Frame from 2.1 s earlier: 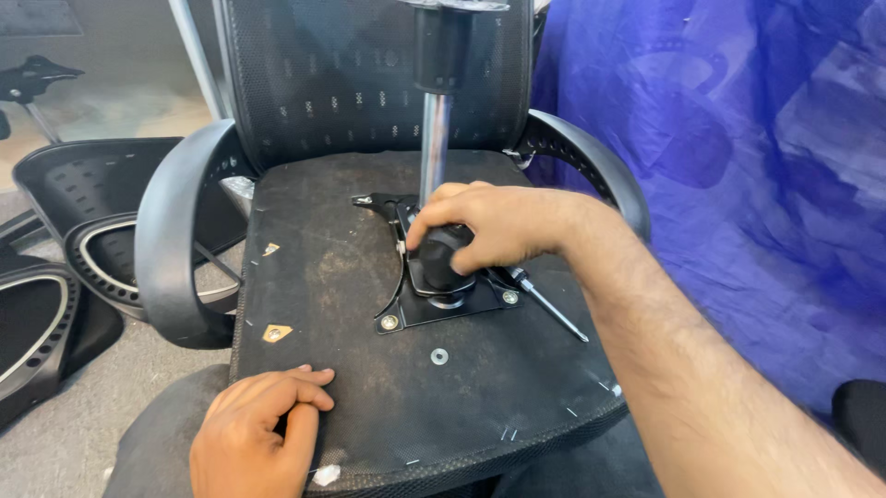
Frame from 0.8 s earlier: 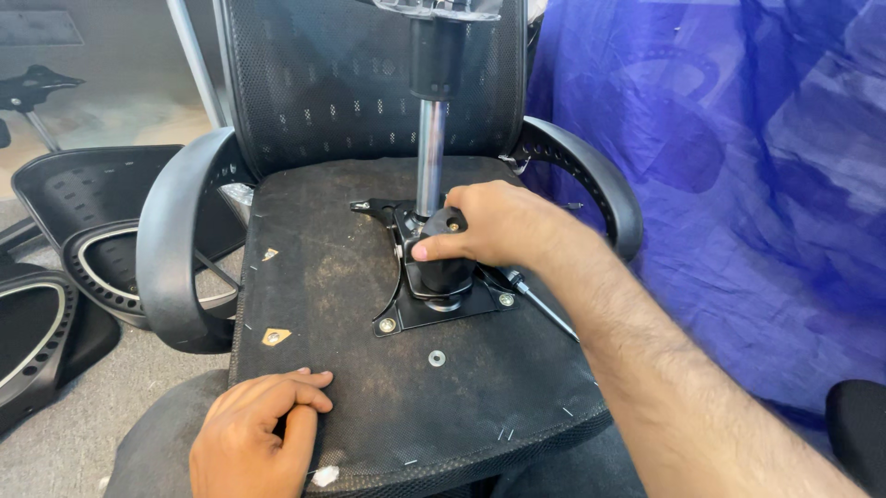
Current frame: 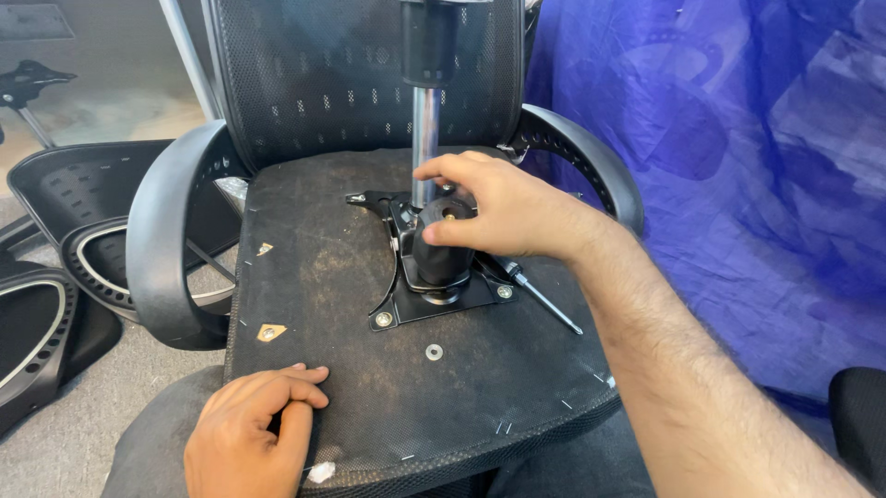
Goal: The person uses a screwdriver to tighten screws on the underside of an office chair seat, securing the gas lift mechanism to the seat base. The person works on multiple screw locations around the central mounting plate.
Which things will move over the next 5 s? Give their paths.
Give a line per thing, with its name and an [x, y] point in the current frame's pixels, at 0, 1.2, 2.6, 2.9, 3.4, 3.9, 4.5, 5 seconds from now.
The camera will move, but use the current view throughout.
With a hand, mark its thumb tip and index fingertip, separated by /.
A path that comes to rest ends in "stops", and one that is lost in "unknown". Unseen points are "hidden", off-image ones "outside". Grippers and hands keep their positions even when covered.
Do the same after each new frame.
right hand: [429, 239]/[418, 175] [438, 238]/[456, 192] [490, 231]/[515, 143] [460, 269]/[491, 160] [460, 268]/[495, 168] [500, 235]/[539, 168] [499, 247]/[514, 196] [508, 219]/[520, 199]

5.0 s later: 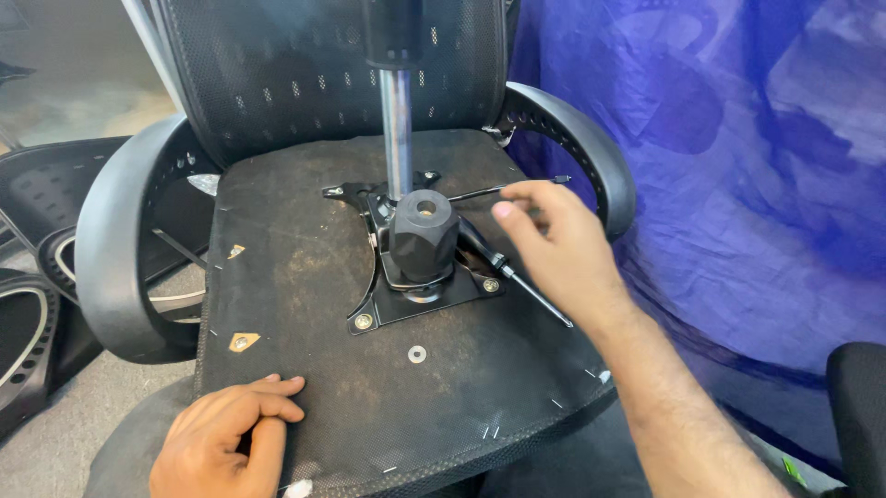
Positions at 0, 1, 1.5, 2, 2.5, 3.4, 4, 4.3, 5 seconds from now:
black-handled screwdriver: [504, 267] [504, 267] [504, 267] [504, 267] [504, 267] [504, 267] [508, 271] [522, 268] [538, 269]
right hand: [495, 212]/[507, 190] [412, 229]/[413, 160] [434, 240]/[393, 179] [424, 224]/[399, 155] [421, 231]/[416, 168] [428, 208]/[435, 185] [485, 276]/[486, 256] [503, 254]/[515, 233] [530, 247]/[544, 216]

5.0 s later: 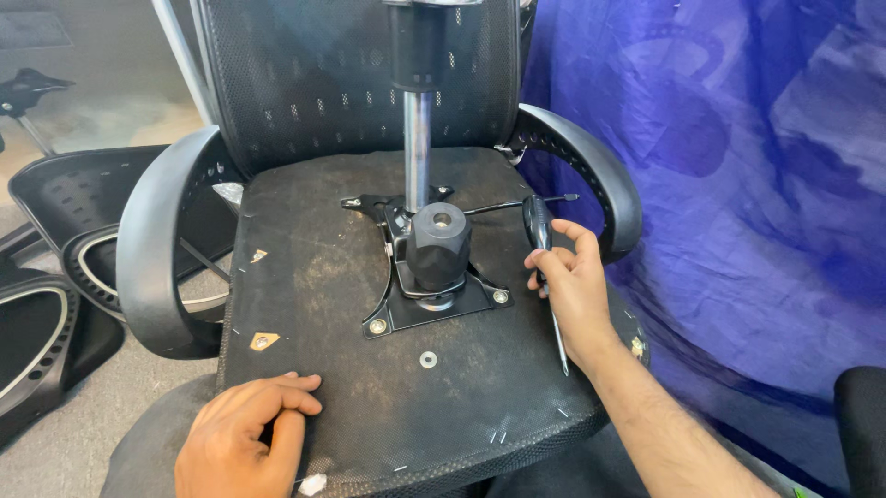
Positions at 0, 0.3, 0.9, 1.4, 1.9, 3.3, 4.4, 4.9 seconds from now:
black-handled screwdriver: [545, 277] [547, 279] [554, 285] [565, 285] [215, 376] [138, 429] hidden hidden
left hand: [293, 397]/[305, 415] [290, 398]/[304, 413] [260, 401]/[280, 400] [191, 426]/[197, 397] [179, 423]/[208, 395] [233, 423]/[226, 381] [204, 440]/[183, 414] [240, 400]/[237, 385]
right hand: [538, 256]/[552, 226] [533, 249]/[550, 224] [554, 239]/[541, 228] [572, 224]/[551, 213] [186, 353]/[221, 217] [102, 438]/[47, 373] outside/[20, 474] [6, 327]/[24, 421]

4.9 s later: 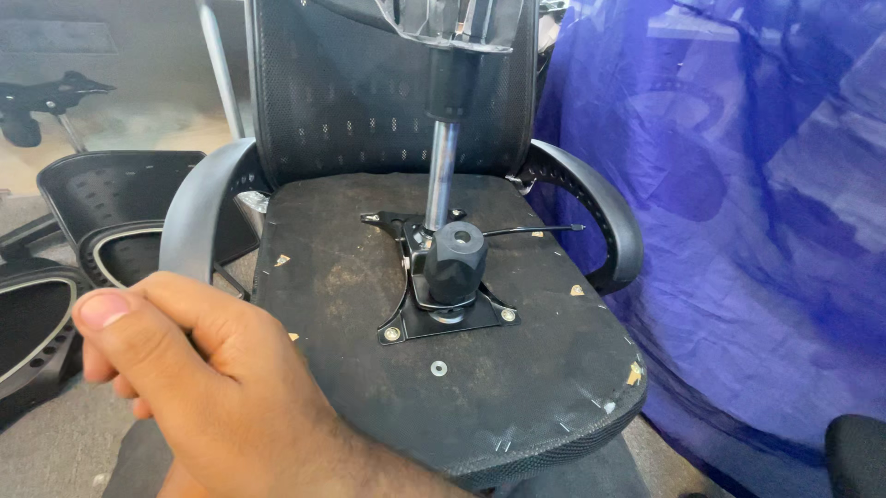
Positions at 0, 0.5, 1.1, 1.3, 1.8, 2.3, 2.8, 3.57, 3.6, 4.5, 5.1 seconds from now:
black-handled screwdriver: hidden [221, 417] [202, 426] [203, 420] [233, 378] [235, 368] [241, 370] [250, 400] [248, 400] [248, 406] [245, 413]
left hand: [249, 403]/[247, 388] [255, 352]/[254, 333] [276, 372]/[276, 349] [279, 379]/[280, 356] [290, 395]/[287, 367] [284, 410]/[277, 376] [227, 446]/[219, 414] [267, 484]/[270, 455] [269, 484]/[271, 455] [262, 485]/[257, 454] [269, 484]/[266, 457]
right hand: [110, 308]/[105, 391] [166, 320]/[187, 411] [120, 406]/[102, 386] [135, 389]/[104, 359] [165, 380]/[140, 345] [198, 376]/[149, 342] [188, 365]/[164, 340] [201, 346]/[164, 315] [208, 343]/[166, 312] [209, 349]/[164, 337] [193, 371]/[164, 323]

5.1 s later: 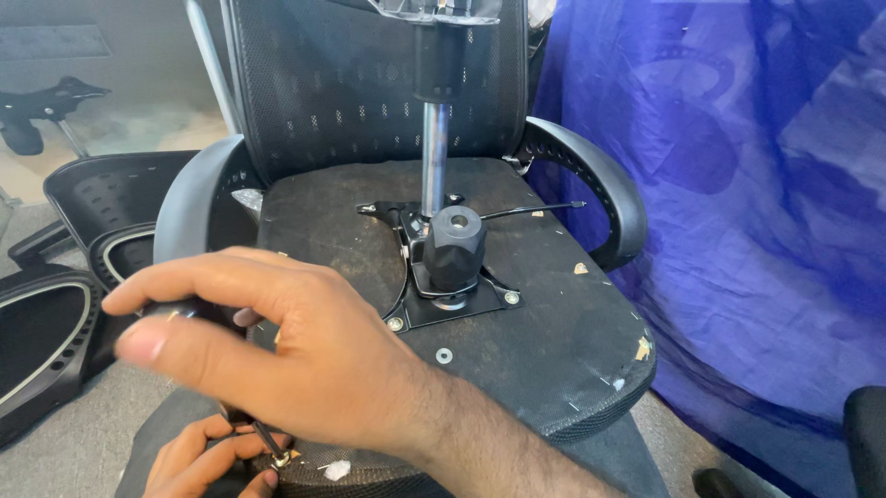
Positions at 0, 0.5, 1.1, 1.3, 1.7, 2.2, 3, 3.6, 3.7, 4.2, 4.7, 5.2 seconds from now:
black-handled screwdriver: [224, 398] [223, 396] [202, 368] [207, 393] [207, 386] [235, 388] [228, 393] [236, 395] stops
right hand: [164, 355]/[134, 307] [177, 354]/[139, 315] [161, 375]/[124, 336] [167, 366]/[128, 330] [142, 371]/[132, 344] [171, 336]/[132, 301] [173, 353]/[132, 306] [168, 362]/[154, 333] [187, 333]/[152, 309] [185, 339]/[152, 323] [177, 344]/[152, 317] [176, 358]/[148, 322]

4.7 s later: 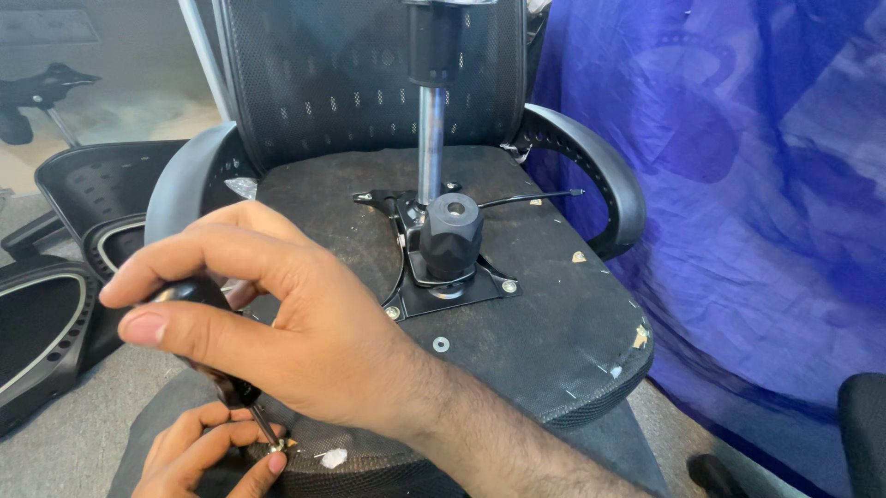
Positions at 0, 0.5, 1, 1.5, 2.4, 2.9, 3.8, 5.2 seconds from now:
right hand: [164, 333]/[138, 306] [163, 347]/[134, 310] [189, 309]/[139, 267] [159, 308]/[110, 261] [173, 336]/[133, 284] [174, 307]/[142, 270] [149, 318]/[130, 293] [179, 325]/[119, 278]

